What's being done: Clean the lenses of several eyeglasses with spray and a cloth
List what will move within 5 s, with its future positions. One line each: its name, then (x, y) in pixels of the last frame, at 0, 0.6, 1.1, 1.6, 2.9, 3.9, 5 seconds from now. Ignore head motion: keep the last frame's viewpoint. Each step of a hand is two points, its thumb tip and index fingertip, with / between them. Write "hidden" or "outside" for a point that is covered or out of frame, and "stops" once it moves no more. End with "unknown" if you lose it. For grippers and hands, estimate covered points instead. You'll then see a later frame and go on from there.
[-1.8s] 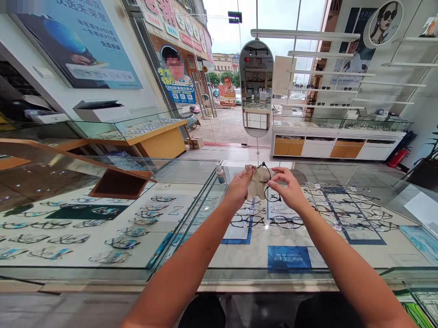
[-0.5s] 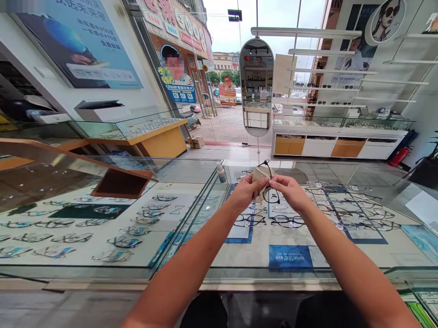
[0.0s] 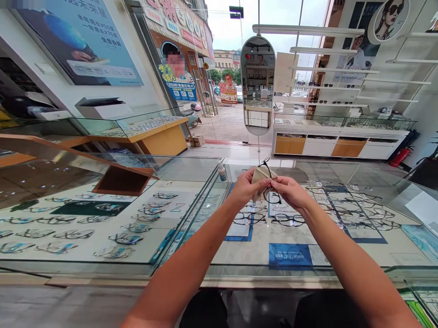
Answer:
black round-framed eyeglasses: (268, 181) (268, 188) (272, 184) (269, 186) (267, 187) (279, 184) (286, 112)
beige cleaning cloth: (259, 180) (259, 185) (261, 183) (257, 186) (256, 186) (259, 184) (242, 133)
left hand: (273, 182)/(268, 176) (270, 176)/(264, 179) (271, 179)/(267, 173) (263, 167)/(262, 177) (258, 164)/(258, 178) (275, 185)/(268, 163) (283, 123)/(244, 100)
right hand: (270, 183)/(268, 186) (266, 187)/(263, 190) (272, 181)/(272, 185) (269, 183)/(268, 187) (266, 185)/(265, 191) (281, 179)/(281, 186) (296, 135)/(316, 99)

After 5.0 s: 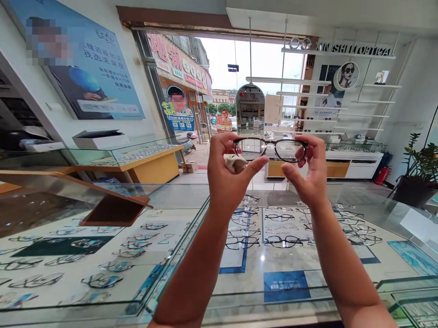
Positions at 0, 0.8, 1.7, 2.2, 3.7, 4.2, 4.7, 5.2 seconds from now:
black round-framed eyeglasses: (270, 149) (270, 155) (271, 157) (274, 158) (273, 157) stops
beige cleaning cloth: (238, 165) (227, 170) (230, 175) (232, 176) (243, 174) (241, 174) (244, 171) (242, 169)
left hand: (269, 157)/(240, 142) (257, 165)/(241, 146) (258, 167)/(239, 147) (259, 168)/(244, 150) (269, 164)/(250, 148) (266, 163)/(247, 149) (266, 163)/(251, 148) (264, 160)/(242, 141)
right hand: (278, 165)/(291, 140) (286, 169)/(295, 146) (289, 170)/(299, 147) (288, 169)/(300, 147) (282, 165)/(291, 151) (283, 164)/(292, 150) (282, 161)/(296, 145) (282, 163)/(294, 144)

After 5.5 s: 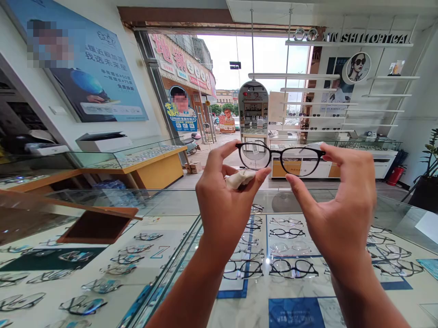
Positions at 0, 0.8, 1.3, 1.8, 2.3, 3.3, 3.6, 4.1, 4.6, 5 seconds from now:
black round-framed eyeglasses: (279, 159) (275, 155) (274, 154) (275, 156) (281, 162) (282, 161) (287, 161) (289, 163) (282, 160) (283, 160)
beige cleaning cloth: (240, 179) (239, 183) (240, 178) (246, 185) (253, 191) (244, 181) (248, 179) (250, 176) (251, 184) (249, 182)
left hand: (268, 167)/(239, 143) (271, 167)/(237, 143) (266, 163)/(238, 138) (273, 170)/(242, 145) (285, 176)/(247, 149) (276, 170)/(245, 149) (279, 171)/(250, 153) (280, 170)/(257, 152) (278, 169)/(247, 148) (275, 168)/(246, 145)
right hand: (294, 173)/(313, 144) (294, 171)/(309, 139) (293, 174)/(307, 137) (308, 156)/(306, 140) (311, 151)/(300, 150) (324, 150)/(314, 154) (333, 151)/(321, 152) (335, 157)/(323, 150) (322, 148)/(316, 145) (324, 150)/(318, 145)

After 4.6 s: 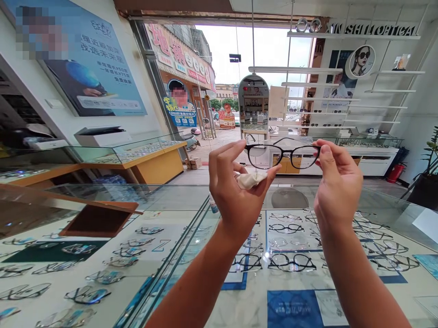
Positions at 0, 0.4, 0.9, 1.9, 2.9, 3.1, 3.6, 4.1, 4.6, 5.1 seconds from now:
black round-framed eyeglasses: (283, 156) (283, 155) (282, 154) (296, 163) (286, 153) (287, 154) (291, 154) (292, 154) (289, 153) (279, 149)
beige cleaning cloth: (250, 179) (249, 177) (247, 174) (255, 177) (244, 172) stops
left hand: (278, 165)/(247, 143) (275, 164)/(246, 140) (273, 163)/(247, 137) (285, 171)/(262, 144) (271, 162)/(249, 141) (273, 162)/(251, 143) (278, 163)/(255, 146) (280, 163)/(256, 148) (279, 163)/(253, 146) unknown
right hand: (324, 145)/(318, 141) (325, 146)/(320, 141) (322, 146)/(318, 140) (338, 139)/(319, 155) (307, 153)/(310, 146) (306, 149)/(310, 149) (303, 150)/(310, 154) (316, 146)/(314, 154) (325, 148)/(321, 150) (328, 143)/(316, 140)

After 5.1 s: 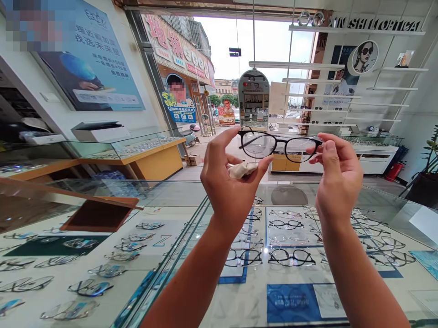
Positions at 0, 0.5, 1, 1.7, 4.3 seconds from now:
black round-framed eyeglasses: (280, 146) (281, 149) (277, 153) (282, 163) hidden
beige cleaning cloth: (244, 169) (242, 170) (242, 174) (260, 201) (137, 270)
right hand: (329, 140)/(318, 137) (323, 141)/(316, 141) (315, 145)/(309, 149) (274, 175)/(276, 157) (263, 221)/(268, 225)

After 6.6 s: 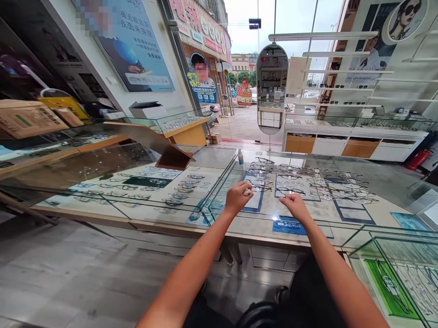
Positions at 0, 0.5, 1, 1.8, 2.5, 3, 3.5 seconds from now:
beige cleaning cloth: (247, 192) (255, 188) (260, 158) (267, 167) stops
black thin-framed eyeglasses: (257, 189) (261, 188) (269, 160) (277, 162) (280, 162) stops
left hand: (248, 190)/(251, 191) (256, 190)/(255, 191) (271, 160)/(265, 165) (281, 164)/(275, 170) stops
right hand: (278, 197)/(291, 204) (280, 197)/(294, 207) (291, 166)/(296, 160) (279, 168)/(288, 167) (280, 169)/(291, 167) (282, 172)/(290, 167) (283, 164)/(286, 165)

